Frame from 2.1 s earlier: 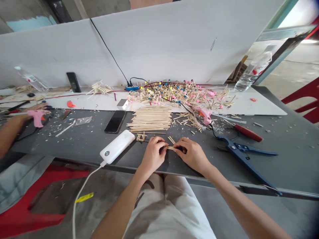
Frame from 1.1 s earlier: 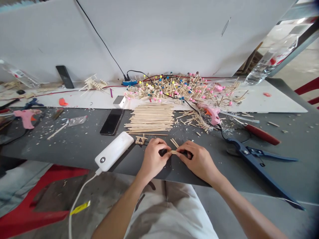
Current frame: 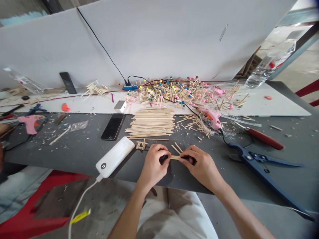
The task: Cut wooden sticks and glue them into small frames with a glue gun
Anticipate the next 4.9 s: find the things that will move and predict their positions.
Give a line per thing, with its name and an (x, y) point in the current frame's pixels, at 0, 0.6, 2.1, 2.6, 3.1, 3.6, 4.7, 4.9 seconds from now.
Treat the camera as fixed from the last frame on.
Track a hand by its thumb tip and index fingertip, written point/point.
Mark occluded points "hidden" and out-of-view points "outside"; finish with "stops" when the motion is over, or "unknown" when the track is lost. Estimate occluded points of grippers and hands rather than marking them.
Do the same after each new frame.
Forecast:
left hand: (168, 157)/(173, 157) (166, 160)/(174, 151) (166, 150)/(170, 143) (160, 142)/(163, 144) (168, 145)/(176, 140) (182, 167)/(194, 163) (160, 166)/(168, 163) (156, 158)/(161, 155)
right hand: (182, 158)/(181, 158) (185, 160)/(180, 157) (183, 159)/(179, 158) (181, 158)/(179, 159) (182, 158)/(180, 159) (188, 160)/(181, 159) (223, 130)/(229, 119) (196, 146)/(192, 140)

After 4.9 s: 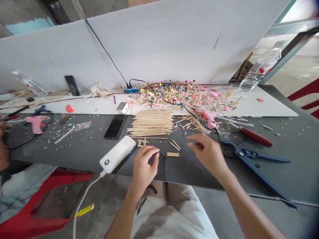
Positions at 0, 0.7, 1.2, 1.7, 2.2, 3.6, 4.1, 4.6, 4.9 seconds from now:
left hand: (156, 154)/(161, 152) (168, 153)/(171, 155) (168, 152)/(170, 155) (167, 151)/(168, 155) (169, 154)/(172, 156) (171, 153)/(175, 155) (170, 154)/(174, 155) (168, 156)/(171, 151) (170, 157)/(171, 156)
right hand: (193, 143)/(189, 138) (180, 155)/(176, 151) (181, 152)/(176, 150) (179, 157)/(176, 154) (179, 155)/(175, 155) (182, 151)/(180, 155) (183, 150)/(179, 152) (179, 154)/(177, 154) (179, 154)/(176, 155)

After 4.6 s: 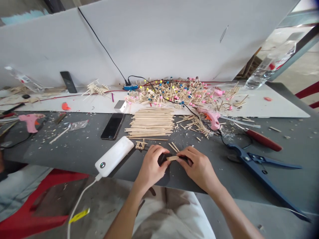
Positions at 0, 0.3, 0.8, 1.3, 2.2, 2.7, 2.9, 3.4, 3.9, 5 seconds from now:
left hand: (168, 159)/(171, 154) (170, 160)/(171, 159) (170, 158)/(171, 161) (169, 155)/(171, 158) (172, 159)/(173, 163) (174, 162)/(173, 166) (173, 161)/(173, 166) (173, 163)/(171, 168) stops
right hand: (180, 158)/(177, 157) (180, 157)/(177, 158) (179, 157)/(177, 160) (179, 159)/(178, 158) (178, 161)/(175, 164) (178, 159)/(176, 165) (179, 159)/(176, 164) (178, 160)/(175, 165) stops

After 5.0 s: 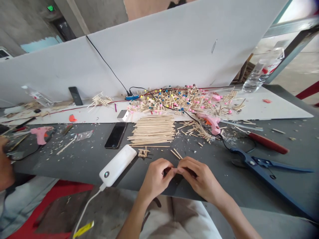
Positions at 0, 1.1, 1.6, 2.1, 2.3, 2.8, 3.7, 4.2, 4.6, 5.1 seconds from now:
small bundle of short wooden sticks: (175, 169) (176, 167) (176, 167) (186, 156) (188, 154) (182, 141) (176, 130) (177, 131) (177, 131) (175, 128)
blue-handled cutting shears: (256, 165) (256, 165) (256, 165) (256, 165) (256, 165) (256, 165) (280, 164) (299, 163) (311, 143) (311, 143)
red-handled hand tool: (267, 143) (267, 143) (267, 143) (267, 143) (267, 143) (267, 143) (267, 143) (267, 143) (259, 133) (258, 129)
left hand: (177, 169)/(173, 174) (173, 168)/(176, 168) (171, 166)/(174, 167) (166, 161)/(167, 162) (172, 165)/(171, 153) (182, 150)/(181, 134) (178, 137)/(174, 124) (179, 137)/(175, 126) (179, 137)/(175, 126) (177, 134)/(173, 123)
right hand: (181, 169)/(180, 174) (179, 169)/(174, 170) (180, 167)/(175, 169) (190, 158)/(188, 159) (190, 157)/(188, 158) (183, 147)/(184, 151) unknown

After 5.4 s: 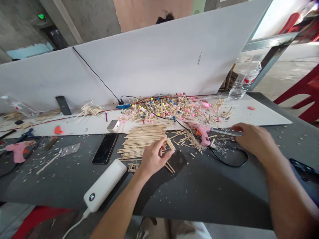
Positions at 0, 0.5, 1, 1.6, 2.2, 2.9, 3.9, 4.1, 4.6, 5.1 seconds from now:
small bundle of short wooden sticks: (170, 144) (169, 143) (169, 144) (170, 144) (178, 151) (168, 142) stops
red-handled hand tool: (249, 139) (255, 137) (262, 136) stops
pink hot glue gun: (202, 132) (202, 132) (201, 132) (204, 127) (188, 139) (200, 138) (198, 144) stops
left hand: (172, 151)/(168, 138) (171, 150)/(167, 137) (171, 150)/(167, 137) (172, 151)/(168, 138) (181, 158)/(176, 144) (171, 148)/(166, 137) (168, 145)/(164, 134) stops

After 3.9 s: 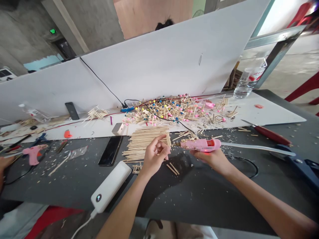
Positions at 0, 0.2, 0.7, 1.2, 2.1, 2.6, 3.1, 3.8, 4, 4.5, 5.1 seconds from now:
small bundle of short wooden sticks: (168, 141) (169, 141) (169, 141) (170, 142) (171, 143) (172, 143) (173, 145) (173, 145) (174, 145) (174, 146) (170, 143)
pink hot glue gun: (202, 145) (202, 145) (202, 145) (202, 144) (202, 143) (203, 143) (203, 142) (204, 142) (204, 141) (210, 134) (212, 132)
left hand: (170, 146)/(167, 136) (171, 146)/(167, 136) (171, 147)/(167, 136) (171, 149)/(168, 137) (173, 150)/(169, 138) (173, 151)/(171, 138) (174, 152)/(172, 139) (174, 153)/(172, 139) (175, 154)/(172, 140) (175, 153)/(172, 140) (172, 150)/(169, 138)
right hand: (191, 152)/(186, 147) (191, 152)/(189, 150) (192, 153)/(194, 154) (192, 152)/(193, 152) (193, 151)/(194, 152) (193, 150)/(202, 153) (194, 150)/(201, 151) (194, 149)/(201, 151) (194, 149)/(204, 152) (197, 139)/(194, 135) (207, 134)/(207, 136)

